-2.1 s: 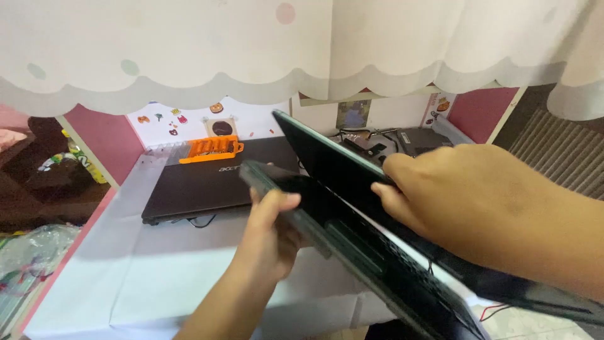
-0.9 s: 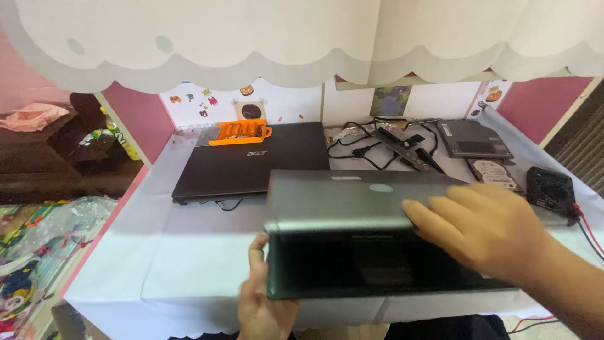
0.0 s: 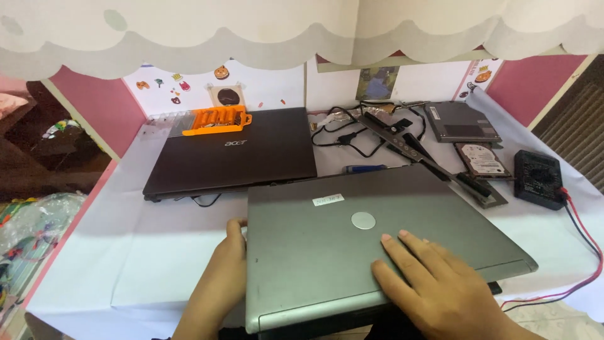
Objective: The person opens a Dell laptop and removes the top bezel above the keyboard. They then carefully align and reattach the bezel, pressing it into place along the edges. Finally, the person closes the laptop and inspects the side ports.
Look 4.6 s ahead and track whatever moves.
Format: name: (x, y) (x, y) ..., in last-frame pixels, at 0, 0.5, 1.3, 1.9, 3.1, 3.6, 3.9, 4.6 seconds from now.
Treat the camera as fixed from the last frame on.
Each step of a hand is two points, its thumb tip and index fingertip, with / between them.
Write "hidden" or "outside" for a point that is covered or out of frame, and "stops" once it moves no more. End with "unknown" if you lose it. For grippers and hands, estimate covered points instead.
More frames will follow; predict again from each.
grey Dell laptop: (373, 241) (369, 244) (341, 211) (332, 192) (332, 190) (336, 182) (336, 181) (326, 184)
left hand: (261, 248)/(251, 226) (263, 221)/(259, 190) (264, 219)/(256, 198) (256, 216)/(250, 190) (239, 181)/(242, 182) (277, 180)/(273, 159) (268, 177)/(269, 174) (268, 187)/(261, 176)
right hand: (398, 279)/(380, 266) (391, 286)/(369, 266) (351, 125)/(343, 130) (318, 70)/(344, 41) (416, 156)/(411, 150) (406, 162)/(393, 142) (403, 150)/(389, 137) (460, 121)/(453, 126)

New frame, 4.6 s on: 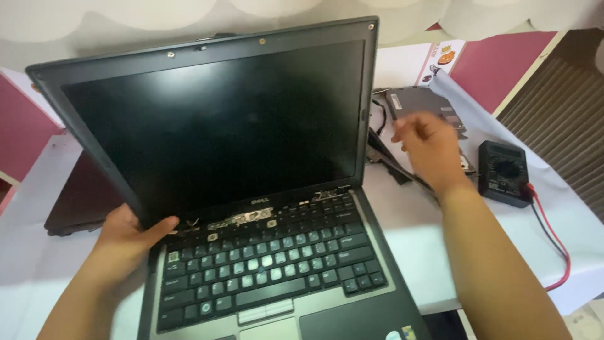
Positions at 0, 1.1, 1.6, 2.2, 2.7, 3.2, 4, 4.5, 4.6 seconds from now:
grey Dell laptop: (253, 206) (254, 202) (250, 199) (251, 209) (258, 207) (251, 209) (243, 208) (236, 207) (235, 208)
silver bezel strip with buttons: (392, 159) (383, 119) (395, 133) (346, 182) (299, 229) (264, 220) (273, 224) stops
left hand: (174, 220)/(170, 204) (178, 216)/(169, 221) (174, 214)/(166, 211) (154, 214)/(167, 195) (157, 225)/(167, 206) (136, 218)/(161, 196) (149, 189)/(154, 202) (140, 193)/(132, 215) (138, 194)/(130, 216)
right hand: (402, 124)/(396, 129) (377, 145)/(390, 141) (392, 144)/(410, 141) unknown

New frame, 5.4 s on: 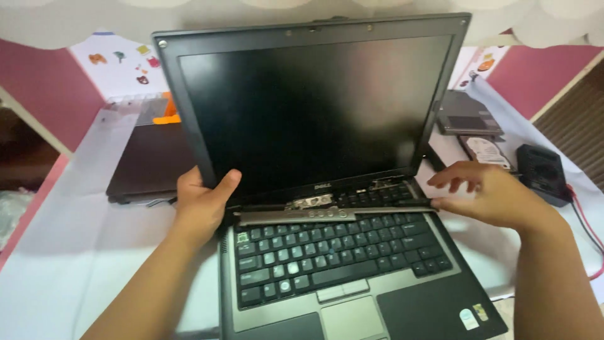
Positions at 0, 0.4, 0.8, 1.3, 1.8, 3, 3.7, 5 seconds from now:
silver bezel strip with buttons: (335, 214) (327, 210) (327, 206) (330, 203) (331, 194) (338, 205) (380, 196) (373, 192)
left hand: (240, 173)/(231, 176) (234, 181)/(230, 171) (249, 206)/(231, 190) (250, 213)/(241, 200) (247, 188)/(230, 182) (234, 208)/(236, 188) (242, 210)/(236, 187) (247, 216)/(243, 215)
right hand: (433, 206)/(430, 192) (418, 195)/(415, 184) (408, 183)/(426, 185) (409, 181)/(406, 163) (414, 183)/(403, 158) (430, 181)/(433, 179) (475, 162)/(476, 166) (455, 161)/(458, 164)

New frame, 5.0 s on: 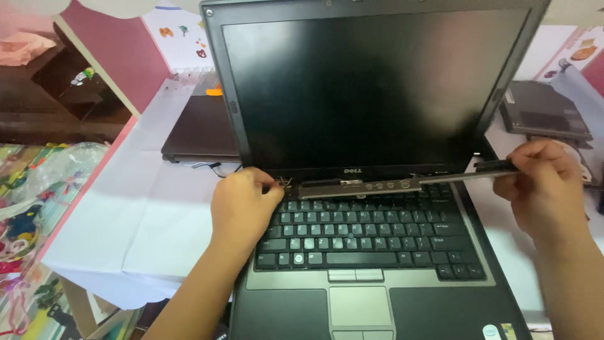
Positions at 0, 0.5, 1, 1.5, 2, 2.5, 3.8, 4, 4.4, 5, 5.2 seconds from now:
silver bezel strip with buttons: (411, 183) (407, 183) (408, 184) (408, 185) (409, 184) (407, 185) (407, 184) (407, 184) (407, 183) (404, 164) (402, 163)
left hand: (276, 186)/(273, 185) (274, 189)/(285, 182) (279, 191)/(286, 187) (274, 188)/(283, 179) (272, 194)/(279, 193) (269, 192)/(274, 183) (270, 186)/(263, 190) (270, 177)/(264, 190) (263, 181)/(264, 191) (277, 185)/(278, 172) (275, 185)/(274, 174)
right hand: (515, 160)/(518, 164) (513, 158)/(517, 162) (514, 160)/(516, 162) (513, 157)/(516, 161) (514, 159)/(516, 163) (513, 158)/(516, 160) (512, 158)/(515, 161) (513, 158)/(517, 161) (512, 159)/(516, 162) (513, 114)/(518, 121) (509, 113)/(514, 114)

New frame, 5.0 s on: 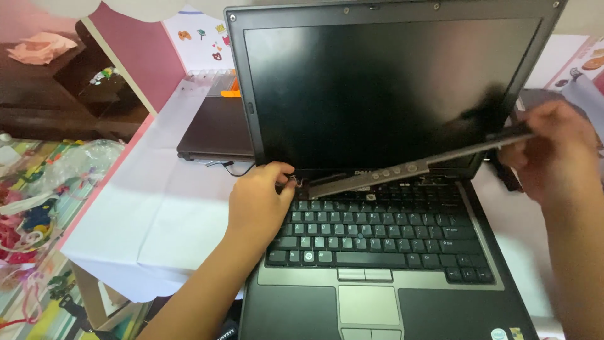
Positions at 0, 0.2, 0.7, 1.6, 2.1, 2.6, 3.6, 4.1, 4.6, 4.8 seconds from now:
silver bezel strip with buttons: (415, 167) (413, 166) (412, 170) (410, 170) (410, 170) (411, 170) (407, 176) (410, 182) stops
left hand: (291, 183)/(292, 171) (289, 183)/(288, 173) (291, 184)/(293, 183) (281, 192)/(278, 186) (281, 188)/(284, 188) (275, 187)/(289, 197) (285, 182)/(293, 182) (282, 189)/(291, 193) (280, 179)/(292, 188) (286, 182)/(293, 183)
right hand: (526, 120)/(532, 127) (522, 119)/(527, 120) (517, 127)/(516, 127) (517, 129)/(516, 132) (516, 129)/(516, 132) (517, 129)/(519, 133) (505, 142)/(498, 139) (509, 144)/(500, 140) stops

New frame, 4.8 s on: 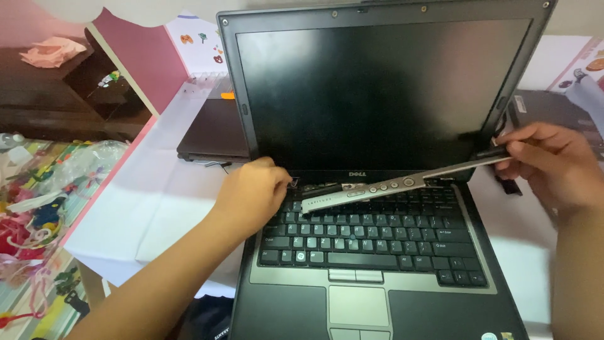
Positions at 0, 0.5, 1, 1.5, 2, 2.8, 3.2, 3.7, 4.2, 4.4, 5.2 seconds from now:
silver bezel strip with buttons: (409, 181) (383, 177) (379, 182) (373, 181) (369, 187) (368, 190) (368, 196) (368, 196) (364, 198) (363, 197) (369, 197)
left hand: (282, 182)/(289, 184) (278, 183)/(286, 186) (262, 178)/(285, 185) (277, 179)/(287, 181) (278, 181)/(281, 182) (278, 182)/(251, 178) (274, 181)/(265, 168) (277, 180)/(273, 165) (275, 179)/(276, 159) (275, 179)/(277, 156) (272, 188)/(276, 152)
right hand: (507, 145)/(500, 142) (484, 159)/(479, 155) (477, 163)/(473, 159) (466, 167)/(464, 163) (458, 179)/(458, 172) (460, 179)/(468, 186) (458, 189)/(470, 199) (447, 199)/(458, 203) (442, 199)/(455, 206) (443, 191)/(453, 196) (439, 215)/(436, 192)

